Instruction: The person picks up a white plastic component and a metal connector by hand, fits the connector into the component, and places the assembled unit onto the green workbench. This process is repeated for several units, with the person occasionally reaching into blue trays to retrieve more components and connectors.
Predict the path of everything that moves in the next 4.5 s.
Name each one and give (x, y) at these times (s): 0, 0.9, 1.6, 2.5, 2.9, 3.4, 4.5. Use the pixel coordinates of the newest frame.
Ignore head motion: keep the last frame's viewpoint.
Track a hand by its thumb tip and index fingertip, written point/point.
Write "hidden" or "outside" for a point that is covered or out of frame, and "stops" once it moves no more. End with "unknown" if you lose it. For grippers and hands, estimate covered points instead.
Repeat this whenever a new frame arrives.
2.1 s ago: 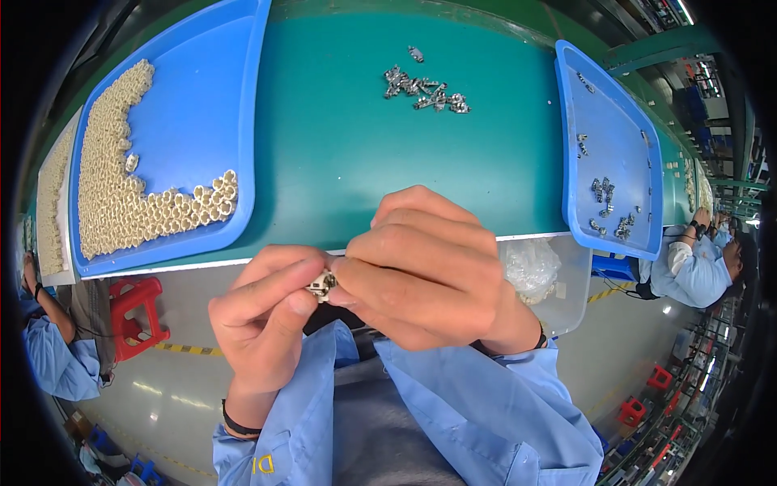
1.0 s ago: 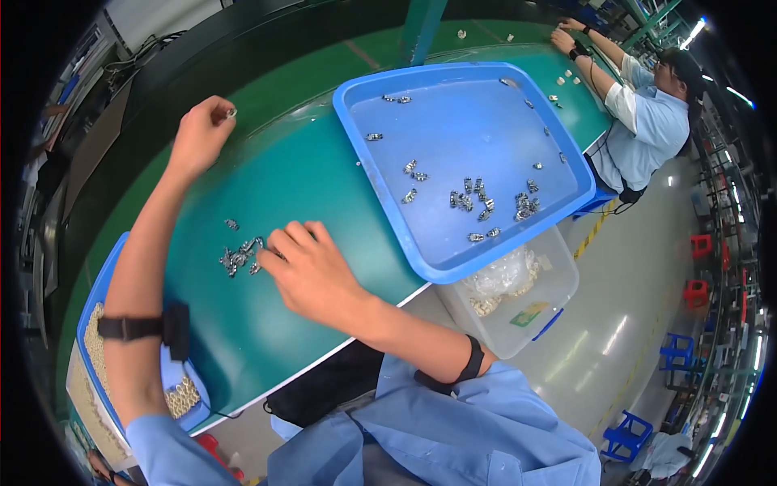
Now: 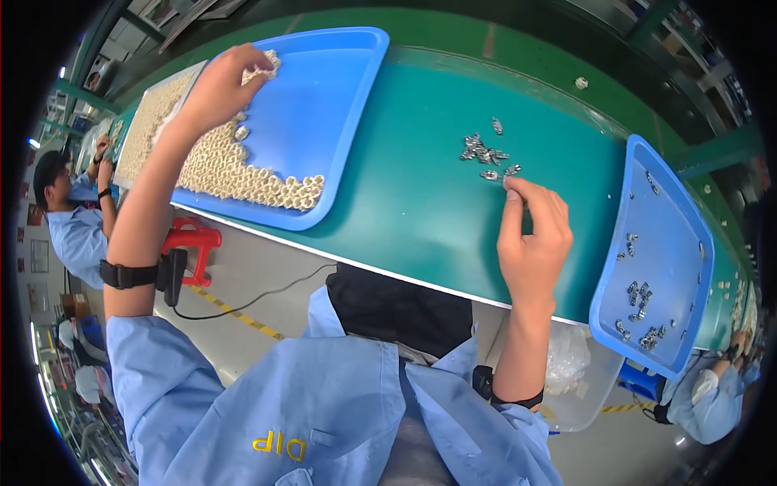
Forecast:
white plastic component: hidden (290, 141) (380, 273) (373, 293) (377, 304) (403, 259) (601, 98)
metal connector: hidden (490, 195) (392, 283) (384, 304) (386, 310) (400, 259) hidden
left hand: (265, 76)/(271, 67) (287, 151)/(293, 134) (376, 268)/(384, 243) (356, 292)/(406, 269) (362, 303)/(412, 273) (391, 261)/(419, 236) (554, 49)/(561, 37)
right hand: (516, 197)/(511, 183) (493, 209)/(501, 199) (397, 302)/(405, 289) (394, 318)/(397, 312) (394, 317)/(398, 313) (431, 269)/(433, 239) (512, 222)/(513, 206)

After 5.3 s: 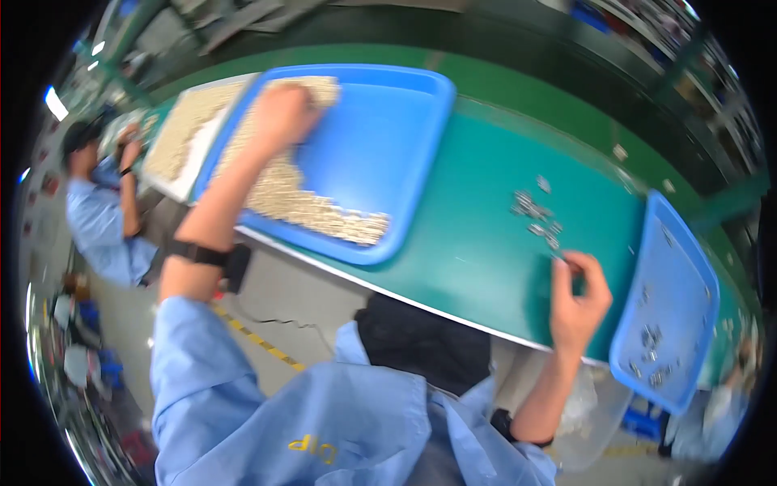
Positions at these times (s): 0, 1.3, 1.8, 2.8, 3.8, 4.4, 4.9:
white plastic component: hidden (428, 265) (441, 323) (442, 334) (551, 184) (623, 153) (639, 172)
metal connector: (559, 255) (510, 288) (502, 334) (495, 344) hidden hidden hidden
metal connector: hidden (555, 243) (555, 243) (555, 243) (555, 243) (553, 264) (557, 271)
left hand: (317, 111)/(307, 106) (421, 267)/(432, 244) (440, 327)/(470, 302) (445, 338)/(473, 317) (531, 189)/(535, 175) (609, 154)/(611, 144) (447, 64)/(456, 48)
right hand: (563, 264)/(567, 261) (512, 302)/(525, 287) (493, 340)/(505, 332) (500, 359)/(501, 351) (552, 266)/(564, 243) (555, 279)/(558, 270) (556, 276)/(559, 270)

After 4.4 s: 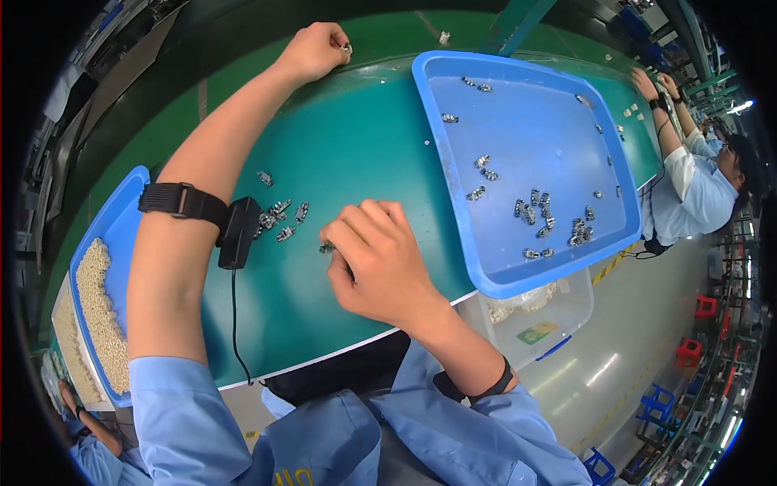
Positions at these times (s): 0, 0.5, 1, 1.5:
white plastic component: (346, 50) (325, 72) stops
white plastic component: hidden hidden (106, 257) (115, 280)
metal connector: (327, 247) (336, 250) (344, 241) (319, 248)
left hand: (343, 61)/(340, 50) (111, 186)/(112, 158) (108, 262)/(101, 251) (116, 288)/(111, 277)
right hand: (345, 255)/(335, 249) (340, 253)/(335, 249) (345, 247)/(335, 240) (337, 244)/(318, 238)

